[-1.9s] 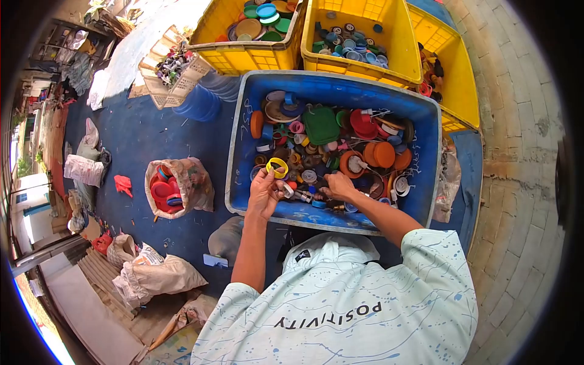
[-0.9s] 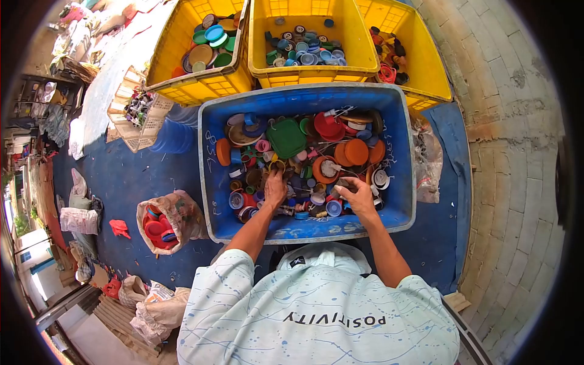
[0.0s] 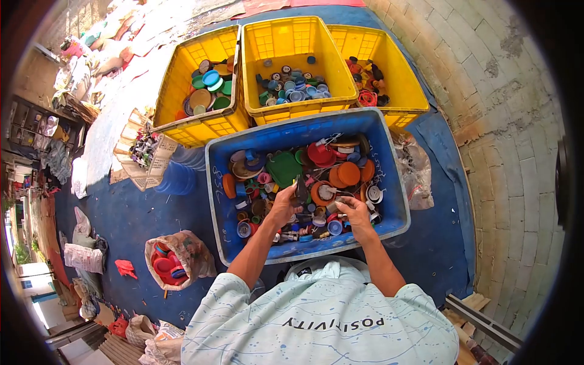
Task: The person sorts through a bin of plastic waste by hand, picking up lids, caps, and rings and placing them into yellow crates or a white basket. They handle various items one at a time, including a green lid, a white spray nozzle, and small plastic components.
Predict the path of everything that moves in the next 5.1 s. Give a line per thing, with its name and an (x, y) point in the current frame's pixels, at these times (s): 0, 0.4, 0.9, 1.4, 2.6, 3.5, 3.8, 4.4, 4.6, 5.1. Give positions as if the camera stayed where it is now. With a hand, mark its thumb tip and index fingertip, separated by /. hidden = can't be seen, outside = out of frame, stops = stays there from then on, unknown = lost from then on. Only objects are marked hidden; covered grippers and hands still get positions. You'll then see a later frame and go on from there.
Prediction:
flat black plastic piece: (301, 191) (316, 191) (351, 170) (414, 96) hidden hidden hidden hidden hidden hidden
small grey-brown cap: (339, 204) (346, 209) (395, 186) (424, 108) hidden hidden hidden hidden hidden hidden
green square lid: (284, 168) (284, 168) (284, 168) (284, 168) (284, 168) (285, 168) (288, 175) (289, 180) (281, 188) (221, 223)
round orange lid: (349, 173) (349, 173) (349, 173) (349, 173) (349, 173) (349, 173) (349, 173) (344, 168) (339, 167) (276, 185)
left hand: (294, 183)/(302, 186) (312, 188)/(323, 188) (350, 169)/(350, 170) (410, 92)/(409, 96) (278, 185)/(280, 188) (289, 180)/(286, 182) (292, 190)/(289, 196) (297, 197)/(294, 201) (291, 209)/(288, 212) (219, 257)/(219, 257)
right hand: (339, 203)/(338, 199) (351, 208)/(350, 204) (403, 185)/(402, 181) (432, 110)/(426, 110) (348, 198)/(346, 194) (356, 182)/(354, 184) (353, 175)/(353, 176) (349, 167)/(349, 169) (343, 168)/(343, 170) (277, 207)/(277, 203)

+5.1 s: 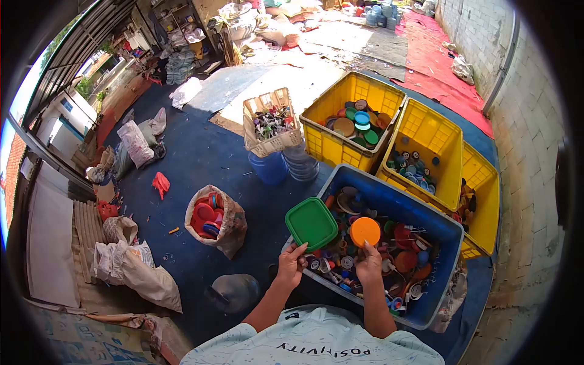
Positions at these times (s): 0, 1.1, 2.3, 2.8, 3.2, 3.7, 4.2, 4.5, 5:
green square lid: (311, 224) (254, 173) (349, 111) (364, 109) stops
round orange lid: (365, 232) (285, 183) (362, 130) (377, 125) stops
left hand: (305, 244)/(303, 244) (232, 165)/(230, 166) (329, 81)/(329, 84) (333, 106)/(334, 110) (355, 130)/(351, 132) (342, 224)/(336, 226) (363, 263)/(361, 262) (370, 266)/(375, 264) (374, 270)/(380, 268)
right hand: (366, 244)/(367, 242) (267, 170)/(270, 171) (346, 91)/(350, 95) (329, 116)/(333, 123) (327, 148)/(332, 155) (272, 284)/(278, 289) (322, 316)/(327, 319) (369, 326)/(374, 327) (419, 306)/(423, 302)

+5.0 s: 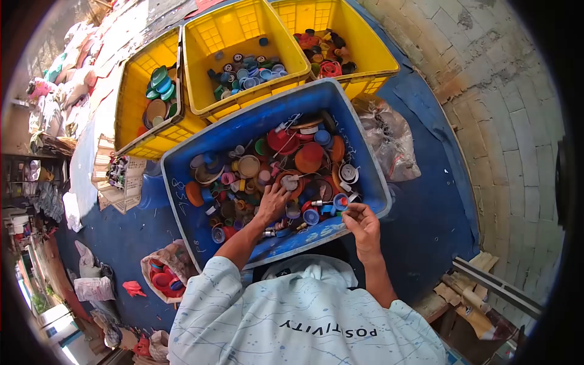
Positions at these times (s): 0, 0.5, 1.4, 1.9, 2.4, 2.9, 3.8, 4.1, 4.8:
round orange lid: (290, 185) (279, 192) (263, 209) (270, 203) (268, 201) (218, 234) (176, 249) (171, 215) (149, 112)
round pinkish-red lid: (281, 140) (281, 140) (286, 142) (305, 165) (303, 179) (252, 202) (187, 225) (191, 196) (168, 110)
left hand: (284, 201)/(287, 195) (279, 199)/(275, 193) (250, 218)/(252, 213) (266, 213)/(264, 208) (264, 215)/(260, 211) (200, 265)/(197, 260) (149, 274)/(150, 269) (138, 233)/(140, 228) (104, 137)/(119, 140)
right hand: (346, 219)/(349, 207) (325, 165)/(324, 157) (289, 156)/(289, 150) (315, 167)/(314, 164) (317, 173)/(308, 176) (240, 229)/(238, 225) (150, 255)/(152, 250) (149, 222)/(152, 216) (121, 136)/(127, 135)

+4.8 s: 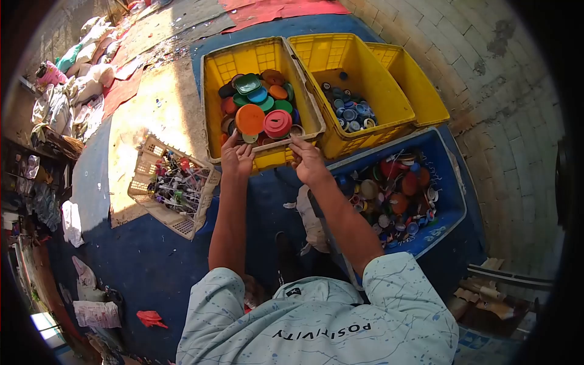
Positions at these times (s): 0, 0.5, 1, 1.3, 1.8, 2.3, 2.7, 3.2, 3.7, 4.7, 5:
round pinkish-red lid: (277, 123) (268, 131) stops
round blue lid with worn label: hidden hidden hidden hidden (345, 187) (368, 188) (405, 203) (407, 210) (401, 219) (287, 213) (287, 175)
large round cream lid: hidden hidden (336, 191) (336, 191) (336, 191) (336, 191) (336, 191) (341, 193) (360, 234) (233, 221) (241, 172)
left hand: (232, 133)/(241, 143) (281, 221)/(285, 221) (348, 224)/(349, 221) (380, 244)/(378, 243) (362, 248)/(362, 245) (366, 220)/(362, 220) (355, 207)/(348, 195) (352, 206)/(349, 201) (371, 248)/(367, 242) (219, 237)/(222, 229) (225, 178)/(231, 174)
right hand: (293, 138)/(292, 139) (333, 239)/(327, 233) (406, 239)/(401, 232) (400, 219)/(397, 213) (352, 179)/(351, 179) (379, 189)/(377, 189) (413, 212)/(410, 209) (418, 217)/(415, 213) (418, 230)/(413, 226) (288, 231)/(286, 224) (282, 184)/(285, 179)

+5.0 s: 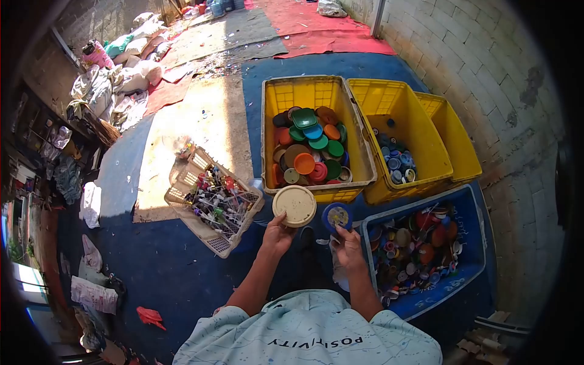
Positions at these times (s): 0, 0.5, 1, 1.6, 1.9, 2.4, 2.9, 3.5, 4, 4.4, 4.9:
round blue lid with worn label: (337, 217) (329, 144) (340, 150) stops
large round cream lid: (294, 206) (298, 144) (295, 154) stops
small gold cap: hidden hidden hidden hidden hidden hidden hidden (406, 258) (399, 278) (401, 276) (434, 252)
small pink cap: hidden hidden hidden hidden hidden (386, 245) (386, 245) (386, 245) (386, 245) (390, 244) (449, 245)
left hand: (284, 212)/(288, 208) (294, 137)/(297, 138) (283, 154)/(287, 162) (287, 248)/(288, 255) (306, 277)/(308, 287) (405, 267)/(403, 264) (407, 262)/(410, 254) (412, 263)/(410, 255) (399, 281)/(393, 275) (399, 278)/(394, 271) (431, 254)/(430, 250)
right hand: (339, 227)/(340, 222) (331, 134)/(332, 133) (329, 158)/(331, 160) (342, 273)/(343, 267) (365, 297)/(365, 293) (452, 271)/(449, 271) (459, 270)/(457, 269) (441, 262)/(439, 260) (396, 252)/(399, 243) (397, 251)/(398, 244) (464, 247)/(457, 245)

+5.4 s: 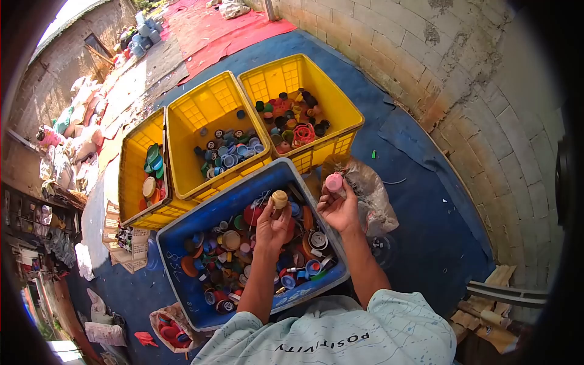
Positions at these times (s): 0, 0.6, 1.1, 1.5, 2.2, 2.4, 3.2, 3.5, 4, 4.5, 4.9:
small gold cap: (279, 199) (301, 121) hidden hidden hidden hidden hidden hidden hidden hidden hidden
small pink cap: (334, 182) (322, 120) hidden hidden hidden hidden hidden hidden hidden hidden hidden
small white cap: hidden hidden hidden hidden hidden hidden (226, 260) (233, 260) (234, 261) (240, 261) (243, 261)
green plastic multi-ring piece: hidden hidden hidden hidden (200, 262) (200, 262) hidden hidden (207, 259) (206, 262) (213, 263)
left hand: (270, 201)/(277, 198) (294, 117)/(299, 121) (279, 204)/(279, 205) (220, 272)/(223, 272) (189, 294)/(191, 293) (192, 294)/(194, 293) (207, 258)/(199, 253) (211, 256)/(200, 251) (206, 264)/(204, 259) (198, 264)/(201, 263) (204, 268)/(206, 267)
right hand: (345, 179)/(330, 184) (332, 112)/(323, 119) (346, 171)/(344, 171) (272, 215)/(272, 209) (218, 263)/(215, 256) (222, 262)/(214, 254) (226, 267)/(226, 253) (234, 268)/(233, 254) (235, 268)/(234, 254) (239, 268)/(241, 255) (240, 266)/(246, 255)

